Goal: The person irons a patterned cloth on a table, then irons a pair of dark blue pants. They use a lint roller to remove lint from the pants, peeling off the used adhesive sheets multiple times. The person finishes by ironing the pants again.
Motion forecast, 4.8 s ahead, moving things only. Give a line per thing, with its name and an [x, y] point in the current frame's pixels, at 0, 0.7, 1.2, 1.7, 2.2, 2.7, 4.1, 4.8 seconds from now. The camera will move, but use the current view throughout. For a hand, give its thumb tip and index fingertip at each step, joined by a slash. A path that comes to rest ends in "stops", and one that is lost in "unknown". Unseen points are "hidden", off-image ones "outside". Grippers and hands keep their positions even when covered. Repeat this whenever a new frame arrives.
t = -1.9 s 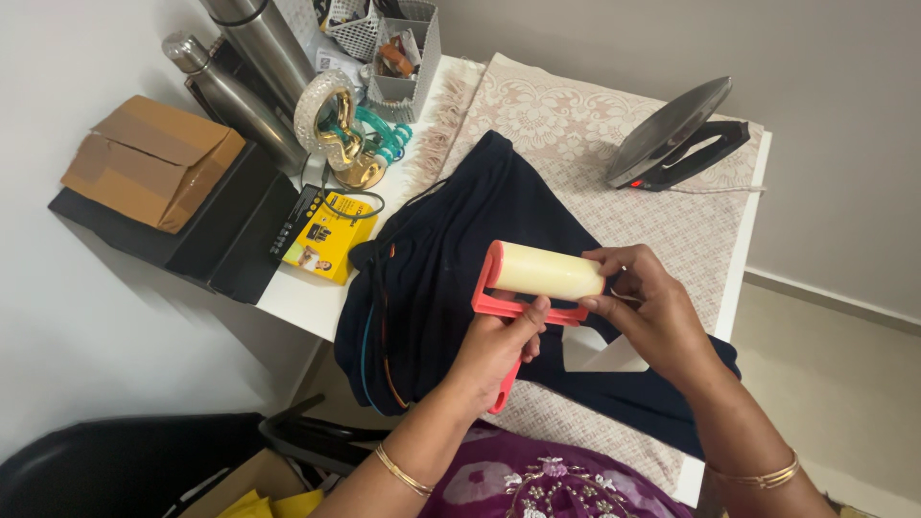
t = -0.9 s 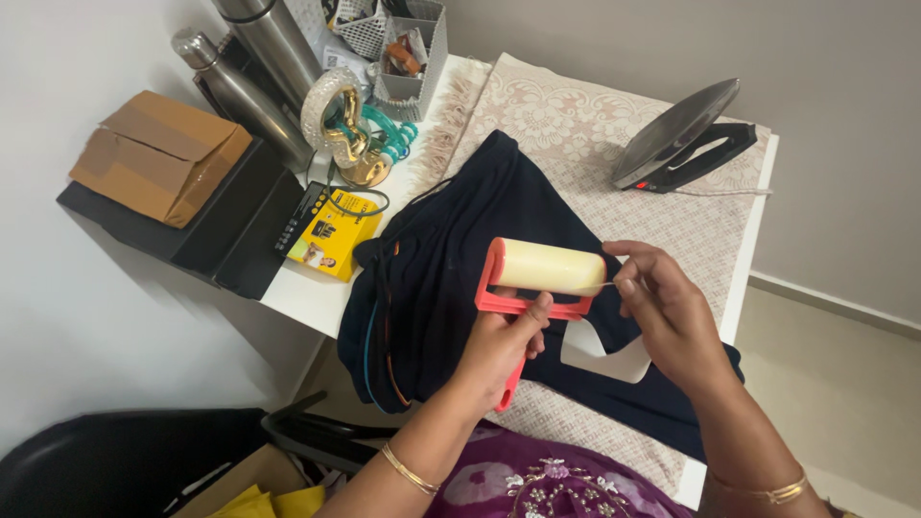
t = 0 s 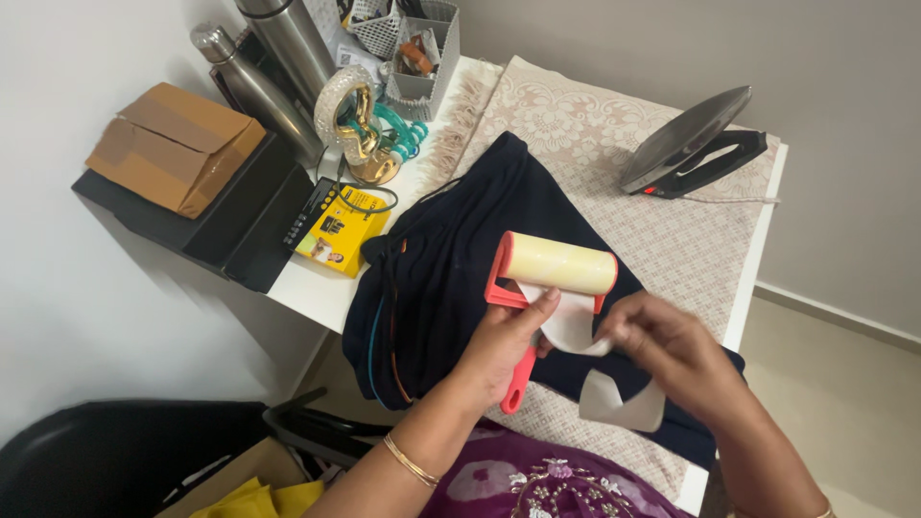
red lint roller: [550, 283] [557, 290] [562, 289] [565, 288] [566, 287] [563, 293] [557, 299] [555, 306]
white adhesive lint sheets: [604, 371] [586, 339] [581, 346] [589, 344] [608, 330] [601, 342] [609, 364] [582, 371]
left hand: [553, 292]/[556, 292] [568, 303]/[531, 246] [575, 307]/[570, 297] [579, 313]/[576, 301] [565, 297]/[573, 313] [567, 304]/[568, 312] [564, 304]/[564, 312] [561, 305]/[560, 306]
right hand: [618, 322]/[613, 315] [602, 272]/[587, 259] [578, 288]/[587, 266] [588, 278]/[592, 275] [620, 267]/[592, 286] [602, 299]/[592, 274] [615, 317]/[609, 273] [599, 317]/[597, 283]

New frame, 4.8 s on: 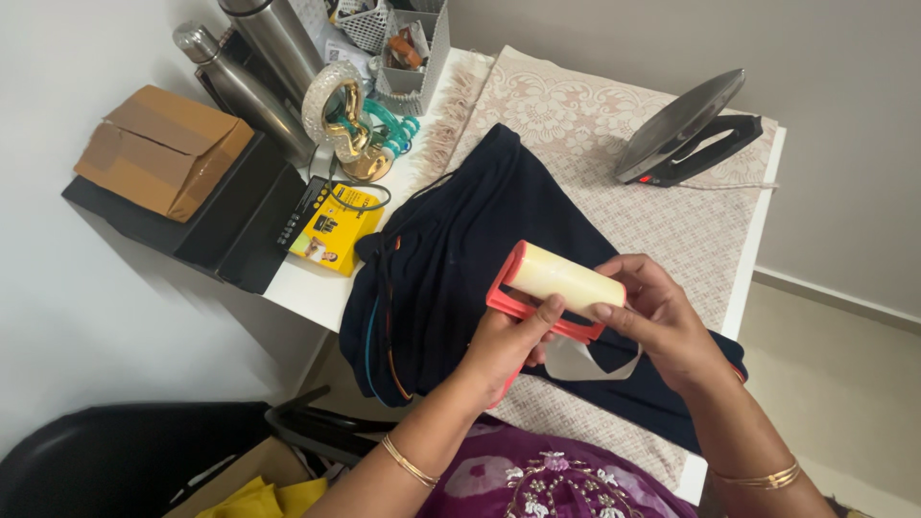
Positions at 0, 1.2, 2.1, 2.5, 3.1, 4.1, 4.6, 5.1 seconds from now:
white adhesive lint sheets: [583, 364] [625, 389] [645, 371] [614, 362] [626, 372] [652, 396] [646, 397] [633, 387]
left hand: [559, 298]/[559, 299] [561, 312]/[550, 285] [560, 302]/[556, 297] [571, 308]/[565, 296] [575, 313]/[564, 307] [555, 308]/[558, 312] [547, 299]/[549, 316] [542, 296]/[546, 309]
right hand: [598, 310]/[596, 275] [623, 334]/[615, 323] [591, 296]/[599, 255] [566, 271]/[558, 269] [573, 286]/[566, 270] [591, 323]/[602, 275] [592, 315]/[599, 269] [594, 309]/[608, 276]

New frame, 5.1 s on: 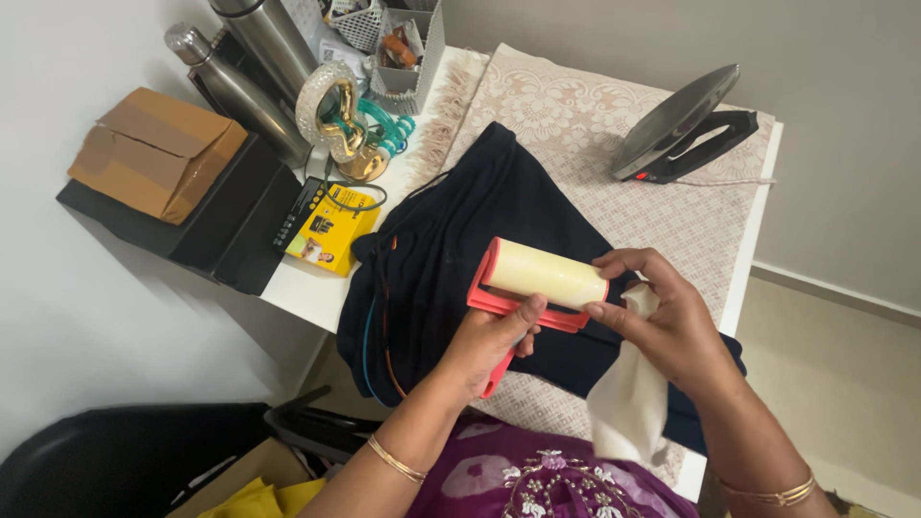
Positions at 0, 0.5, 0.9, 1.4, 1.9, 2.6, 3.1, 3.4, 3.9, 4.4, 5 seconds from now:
red lint roller: [534, 294] [530, 296] [531, 297] [532, 298] [534, 296] [529, 290] [526, 282] [521, 277] [524, 275] [525, 270] [505, 268]
white adhesive lint sheets: [629, 388] [637, 392] [635, 392] [634, 390] [639, 392] [615, 378] [612, 383] [625, 403] [627, 415] [615, 401] [643, 401]
left hand: [537, 297]/[542, 310] [537, 298]/[538, 312] [540, 302]/[542, 294] [541, 300]/[542, 287] [545, 300]/[546, 294] [540, 294]/[542, 290] [529, 282]/[536, 298] [529, 280]/[534, 291] [535, 280]/[537, 278] [514, 269]/[519, 253] [490, 259]/[507, 264]
right hand: [590, 310]/[603, 277] [588, 308]/[604, 291] [590, 308]/[606, 287] [591, 307]/[605, 283] [608, 295]/[608, 274] [603, 282]/[603, 265] [605, 297]/[609, 295] [605, 323]/[603, 329] [606, 338]/[599, 345] [599, 357]/[595, 365] [640, 369]/[634, 373]

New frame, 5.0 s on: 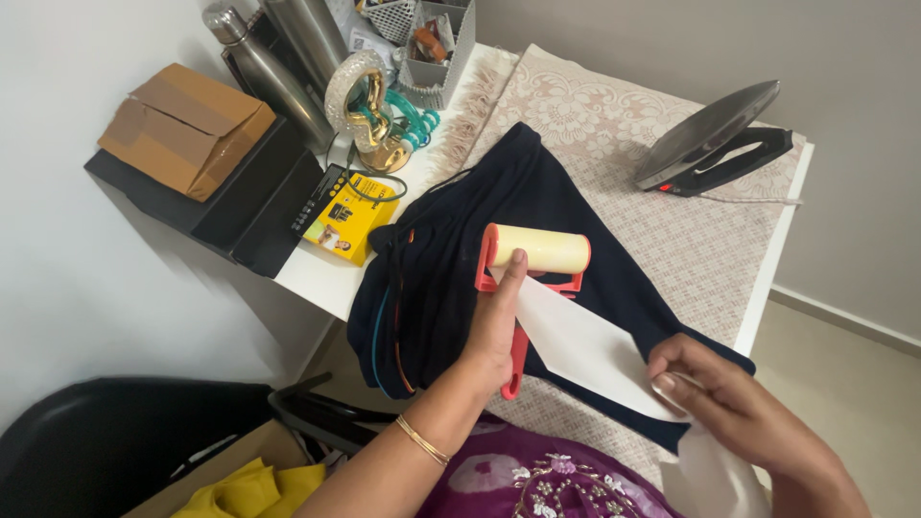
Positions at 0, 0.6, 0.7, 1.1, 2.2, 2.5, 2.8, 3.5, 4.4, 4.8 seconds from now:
red lint roller: [532, 266] [530, 264] [530, 266] [534, 269] [529, 274] [528, 271] [527, 273] [539, 282] [559, 271] [620, 288]
white adhesive lint sheets: [662, 410] [761, 405] [774, 387] [789, 380] [605, 356] [598, 336] [643, 313] [652, 330] [610, 285] [642, 326]
left hand: [520, 256]/[534, 263] [511, 251]/[540, 273] [518, 254]/[540, 277] [531, 259]/[545, 283] [526, 265]/[540, 287] [523, 263]/[539, 285] [524, 263]/[540, 287] [518, 258]/[550, 292] [571, 273]/[592, 282] [631, 285]/[633, 300]
right hand: [661, 377]/[654, 381] [836, 315]/[807, 319] [827, 322]/[822, 318] [826, 356]/[829, 325] [633, 364]/[627, 334] [607, 365]/[616, 345] [640, 346]/[644, 342] [643, 306]/[665, 308] [631, 266]/[618, 248] [655, 279]/[632, 272]

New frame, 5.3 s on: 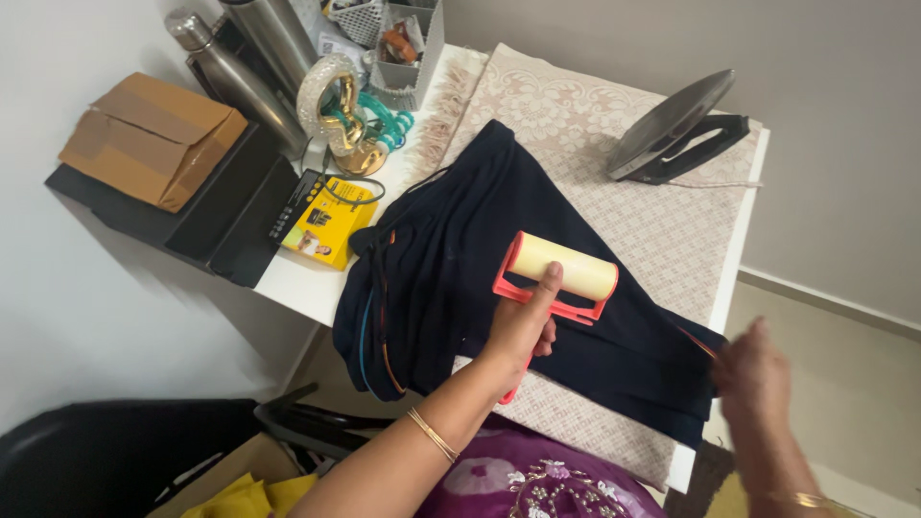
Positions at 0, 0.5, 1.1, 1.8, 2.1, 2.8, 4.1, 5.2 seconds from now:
red lint roller: [555, 285] [538, 297] [519, 294] [525, 291] [523, 289] [510, 291] outside outside
left hand: [556, 268]/[556, 312] [530, 289]/[536, 326] [523, 290]/[519, 331] [531, 289]/[531, 318] [526, 285]/[529, 316] [512, 294]/[522, 292] outside outside
right hand: [771, 332]/[750, 357] [725, 275]/[738, 246] [544, 295]/[544, 268] [562, 280]/[553, 264] [543, 299]/[548, 261] [575, 286]/[550, 264] outside outside

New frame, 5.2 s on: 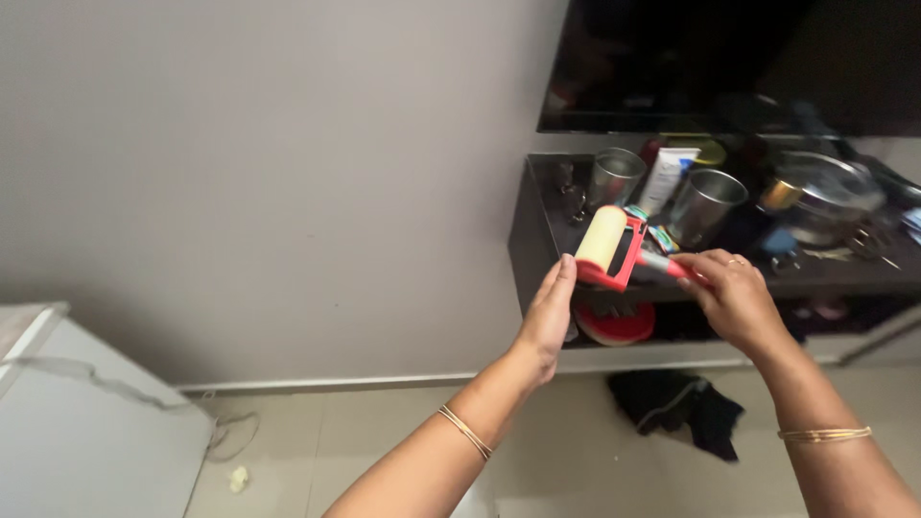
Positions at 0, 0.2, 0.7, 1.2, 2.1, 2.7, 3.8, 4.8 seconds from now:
red lint roller: [619, 252] [592, 236] hidden hidden hidden hidden hidden hidden
left hand: [563, 258]/[577, 256] [552, 255]/[562, 250] [268, 430]/[306, 367] outside outside outside outside outside
right hand: [681, 281]/[676, 259] [654, 260]/[651, 244] [472, 375]/[468, 355] outside outside [33, 424]/[48, 420] outside outside

